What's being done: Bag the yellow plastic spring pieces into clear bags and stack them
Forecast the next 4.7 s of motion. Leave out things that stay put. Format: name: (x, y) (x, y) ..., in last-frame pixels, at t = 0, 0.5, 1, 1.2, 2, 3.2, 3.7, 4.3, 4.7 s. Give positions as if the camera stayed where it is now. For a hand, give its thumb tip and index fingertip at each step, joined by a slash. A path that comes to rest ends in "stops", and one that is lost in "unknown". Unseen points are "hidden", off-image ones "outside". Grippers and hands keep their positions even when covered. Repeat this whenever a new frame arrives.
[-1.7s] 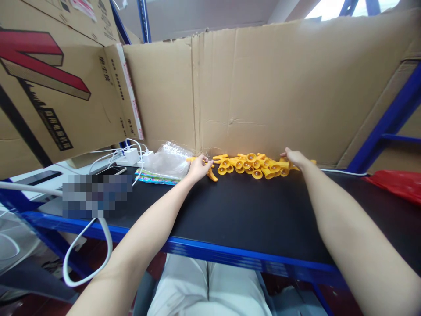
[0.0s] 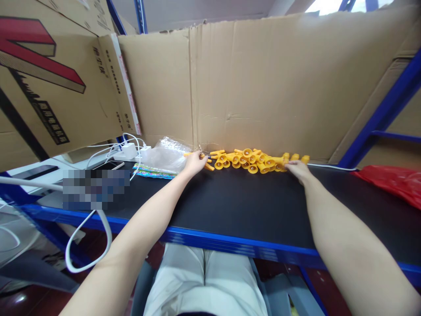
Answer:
yellow plastic bell-shaped piece: hidden hidden (292, 139) (264, 136) (232, 165) (233, 161) stops
yellow plastic stem with foot: (209, 166) (205, 170) (211, 170) (212, 170) (215, 166) (218, 162) stops
left hand: (207, 157)/(204, 161) (210, 164)/(205, 163) (209, 172)/(208, 173) (210, 172)/(208, 173) (214, 168)/(213, 167) (215, 164)/(215, 163) (216, 163)/(216, 161) (215, 163)/(215, 161) (211, 166)/(214, 160)

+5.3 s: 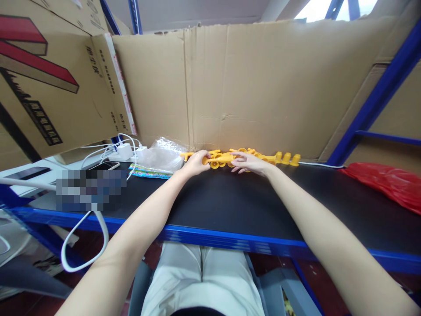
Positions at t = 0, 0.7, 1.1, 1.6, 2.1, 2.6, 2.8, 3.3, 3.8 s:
yellow plastic bell-shaped piece: (228, 159) (228, 158) (237, 147) (248, 144) hidden hidden hidden hidden hidden
yellow plastic stem with foot: (213, 160) (213, 160) (217, 145) (237, 137) hidden hidden hidden hidden hidden
yellow plastic stem with foot: hidden hidden hidden (202, 161) (202, 161) (202, 161) (202, 161) (202, 161) (206, 172)
left hand: (208, 165)/(211, 160) (208, 165)/(211, 160) (205, 157)/(205, 146) (197, 169)/(191, 162) (195, 169)/(193, 165) (190, 162)/(189, 162) (185, 156)/(187, 156) (195, 145)/(196, 143) (210, 157)/(209, 155)
right hand: (232, 162)/(229, 157) (232, 164)/(229, 157) (238, 152)/(240, 145) (254, 150)/(250, 142) (253, 157)/(247, 146) (254, 156)/(248, 144) (254, 155)/(248, 146) (255, 154)/(249, 146) (263, 150)/(258, 143)

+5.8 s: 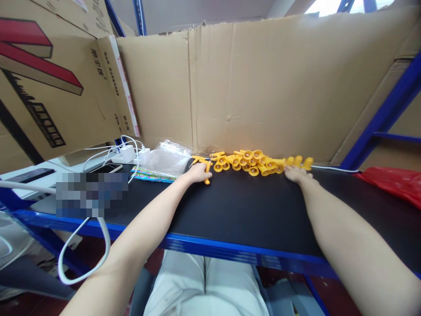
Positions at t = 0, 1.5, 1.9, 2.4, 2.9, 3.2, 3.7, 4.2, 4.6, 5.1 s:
yellow plastic bell-shaped piece: (290, 162) (237, 164) (234, 165) (239, 159) (234, 162) stops
yellow plastic stem with foot: (207, 176) (210, 175) (212, 173) (212, 170) (215, 167) (216, 165) (217, 165) stops
left hand: (209, 175)/(206, 175) (210, 177)/(207, 178) (210, 175)/(209, 175) (209, 173)/(209, 174) (213, 169)/(214, 167) (214, 166)/(213, 161) stops

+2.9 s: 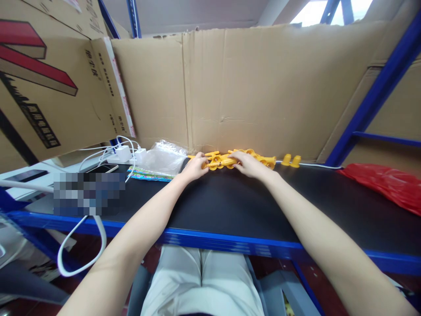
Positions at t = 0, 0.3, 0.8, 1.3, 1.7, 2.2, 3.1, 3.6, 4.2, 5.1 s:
right hand: (234, 165)/(227, 158) (232, 165)/(227, 157) (230, 163)/(227, 155) (232, 153)/(228, 159) (232, 161)/(231, 158) (233, 152)/(227, 162) (230, 160)/(228, 159) stops

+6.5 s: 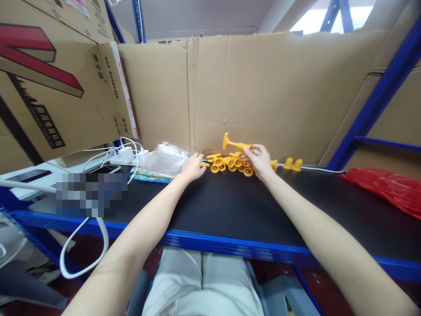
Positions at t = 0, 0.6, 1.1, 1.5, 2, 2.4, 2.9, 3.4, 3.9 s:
yellow plastic bell-shaped piece: (245, 147) (237, 156) hidden hidden hidden hidden hidden hidden hidden
yellow plastic stem with foot: hidden (202, 164) (202, 164) (203, 165) (204, 174) (205, 174) (208, 177) (212, 178) (211, 177)
left hand: (206, 166)/(206, 156) (200, 175)/(200, 174) (197, 174)/(200, 173) (197, 166)/(201, 163) (200, 155)/(201, 150) (203, 158)/(201, 148) (212, 163)/(209, 149) (215, 177)/(212, 177) (216, 179)/(211, 179)
right hand: (244, 149)/(249, 148) (236, 163)/(232, 155) (236, 163)/(233, 158) (236, 164)/(233, 156) (237, 166)/(234, 156) (237, 166)/(234, 157) (237, 166)/(233, 157) (238, 165)/(233, 157) (292, 166)/(293, 162)

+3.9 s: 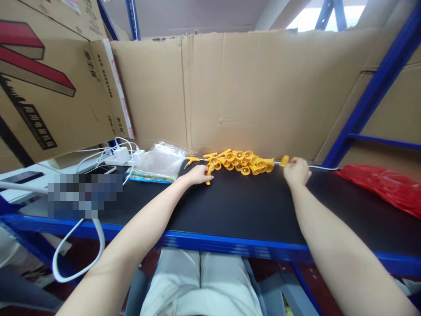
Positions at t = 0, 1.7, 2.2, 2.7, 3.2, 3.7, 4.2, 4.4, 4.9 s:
yellow plastic bell-shaped piece: (285, 161) (285, 161) (285, 161) (260, 162) (238, 163) (232, 165) stops
yellow plastic stem with foot: (209, 176) (209, 176) (208, 176) (209, 165) (209, 165) (210, 165) stops
left hand: (213, 178)/(208, 178) (213, 178)/(209, 178) (213, 176)/(207, 178) (206, 167)/(205, 167) (205, 168)/(206, 168) (207, 169)/(209, 169) (210, 168)/(212, 167) (211, 165)/(213, 159) (210, 167)/(210, 162)
right hand: (289, 164)/(289, 160) (275, 167)/(279, 165) (275, 171)/(277, 168) (277, 157)/(278, 157) (240, 167)/(235, 163) (236, 167)/(228, 161) (234, 168)/(227, 161) (232, 168)/(224, 160) (230, 170)/(226, 156)

